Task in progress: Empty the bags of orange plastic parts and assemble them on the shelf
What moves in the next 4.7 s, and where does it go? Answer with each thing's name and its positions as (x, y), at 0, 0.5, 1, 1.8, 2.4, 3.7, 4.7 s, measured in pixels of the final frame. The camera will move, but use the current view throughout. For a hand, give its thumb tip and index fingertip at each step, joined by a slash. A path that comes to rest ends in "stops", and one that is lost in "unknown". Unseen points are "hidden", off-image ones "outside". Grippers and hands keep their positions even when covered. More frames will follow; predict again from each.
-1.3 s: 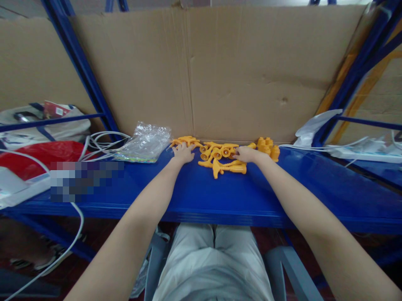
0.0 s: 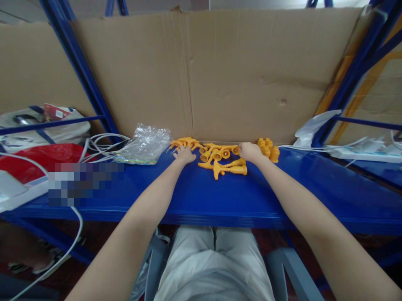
orange corkscrew T-handle: (230, 147) (220, 137) (204, 139) (213, 144) hidden hidden (214, 150)
orange corkscrew sleeve: (237, 150) (232, 140) (220, 143) (222, 141) (221, 147) stops
left hand: (194, 155)/(189, 149) (209, 145)/(210, 133) (209, 145)/(216, 141) (211, 147)/(213, 147) (212, 151)/(216, 151) (214, 152)/(214, 153) (215, 153)/(215, 154)
right hand: (241, 149)/(239, 150) (241, 138)/(235, 139) (232, 140)/(222, 141) (224, 141)/(222, 138) (221, 149)/(219, 148) (222, 151)/(218, 148) (223, 153)/(218, 149)

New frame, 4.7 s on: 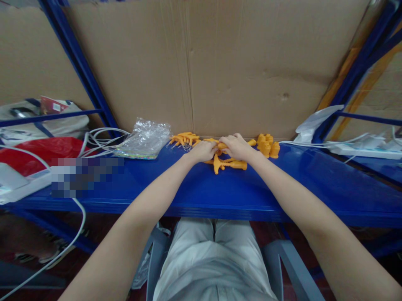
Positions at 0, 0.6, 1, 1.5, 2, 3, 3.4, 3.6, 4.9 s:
orange corkscrew T-handle: (214, 145) (210, 144) (209, 144) (208, 144) (201, 135) (186, 134) stops
orange corkscrew sleeve: (222, 145) (248, 129) (255, 140) (256, 151) (256, 152) (256, 152) (256, 152) (256, 152) hidden
left hand: (215, 148)/(215, 149) (209, 145)/(210, 145) (208, 144)/(208, 145) (209, 145)/(209, 146) (204, 140)/(206, 139) (191, 144)/(191, 138) (193, 146)/(191, 140) stops
right hand: (223, 148)/(218, 144) (243, 130)/(244, 128) (251, 142)/(251, 140) (253, 147)/(250, 148) (253, 148)/(250, 149) (253, 149)/(250, 149) (253, 148)/(251, 149) (253, 149)/(251, 148) (245, 149)/(236, 144)

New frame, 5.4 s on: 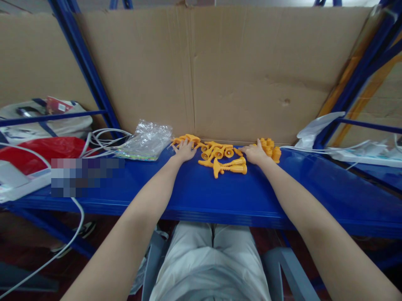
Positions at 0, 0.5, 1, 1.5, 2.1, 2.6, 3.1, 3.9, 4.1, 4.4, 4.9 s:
orange corkscrew T-handle: (238, 152) (239, 151) (226, 139) (218, 146) (217, 145) (214, 144) (210, 138) (205, 141) (204, 141) stops
orange corkscrew sleeve: (248, 148) (241, 145) (232, 141) hidden hidden (221, 146) (222, 143) (218, 142) stops
left hand: (196, 148)/(194, 142) (200, 145)/(202, 138) (222, 151)/(225, 141) (215, 152)/(220, 147) (216, 148)/(217, 148) (214, 148)/(215, 146) (216, 139)/(214, 139) (209, 136)/(208, 138) (208, 136)/(207, 139) (208, 136)/(207, 139) (205, 136)/(203, 139)
right hand: (247, 153)/(237, 150) (245, 150)/(240, 151) (235, 141)/(227, 141) (225, 146)/(219, 149) (224, 146)/(221, 147) (225, 148)/(220, 145) (228, 143)/(222, 141) (221, 144)/(220, 141) (220, 144)/(219, 141) (224, 141)/(219, 140) (221, 145)/(217, 140)

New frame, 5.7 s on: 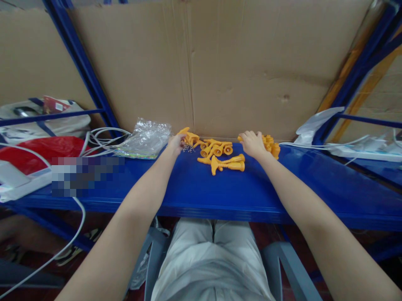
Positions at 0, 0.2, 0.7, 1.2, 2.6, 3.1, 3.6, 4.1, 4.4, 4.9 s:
orange corkscrew sleeve: (241, 138) (241, 139) (239, 142) (240, 142) (251, 138) (247, 141) (252, 146) stops
left hand: (187, 133)/(185, 132) (184, 132)/(184, 133) (187, 138)/(182, 135) (191, 149)/(193, 136) unknown
right hand: (242, 140)/(239, 136) (242, 142)/(239, 139) (241, 143)/(237, 140) (241, 143)/(237, 139) (251, 135)/(249, 132) (248, 138)/(249, 135) (255, 144)/(252, 142) (257, 145)/(254, 141) (249, 141)/(247, 139) (229, 160)/(234, 159)

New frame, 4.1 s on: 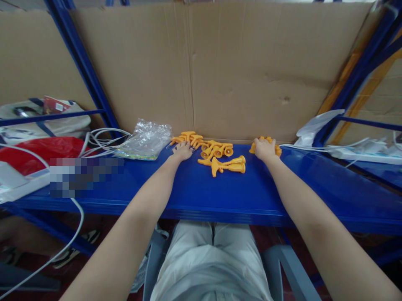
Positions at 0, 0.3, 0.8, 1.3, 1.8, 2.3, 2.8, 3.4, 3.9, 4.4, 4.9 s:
orange corkscrew T-handle: (215, 167) (215, 167) (215, 167) (220, 160) (213, 147) (213, 141) (213, 143) stops
orange corkscrew sleeve: (237, 168) (237, 168) (237, 168) (234, 164) (223, 148) (223, 139) (223, 142) (221, 146) (222, 146) (222, 145) (234, 142)
left hand: (192, 148)/(191, 142) (193, 144)/(193, 140) (220, 152)/(216, 154) (224, 165)/(220, 163) (214, 149)/(215, 150) (212, 142)/(215, 143) (214, 145)/(216, 144) (214, 149)/(216, 149) (216, 150)/(218, 150) (219, 147)/(217, 150) (220, 150)/(214, 152)
right hand: (258, 146)/(254, 143) (250, 143)/(248, 141) (229, 161)/(235, 161) unknown

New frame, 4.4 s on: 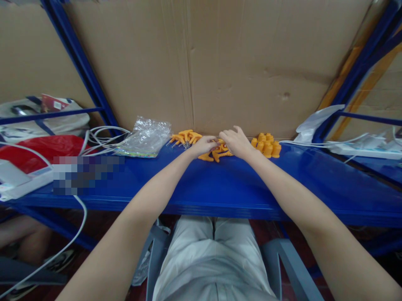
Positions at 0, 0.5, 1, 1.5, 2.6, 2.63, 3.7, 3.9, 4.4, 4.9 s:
orange corkscrew T-handle: (214, 142) (212, 143) (208, 140) (206, 138) (194, 126) (194, 124) (186, 132) stops
orange corkscrew sleeve: (222, 141) (234, 139) (245, 136) (251, 146) (251, 146) (253, 143) (253, 143) (253, 143) hidden hidden
orange corkscrew with sleeve: (224, 154) (224, 154) (224, 154) (224, 154) (224, 154) (224, 154) (227, 151) (226, 152) (220, 148) (214, 139)
left hand: (219, 144)/(217, 147) (220, 146)/(214, 149) (213, 141)/(211, 144) (211, 138)/(210, 141) (195, 128)/(199, 125) (195, 128)/(199, 125) (194, 143)/(199, 139) (193, 143)/(198, 136) (213, 143)/(216, 138) (215, 143)/(216, 145)
right hand: (225, 139)/(218, 140) (224, 145)/(217, 145) (243, 138)/(241, 135) (250, 146)/(248, 142) (249, 147)/(248, 141) (250, 147)/(248, 141) (234, 148)/(230, 153) (230, 157)/(227, 155) (228, 152)/(224, 150) (224, 142)/(219, 140)

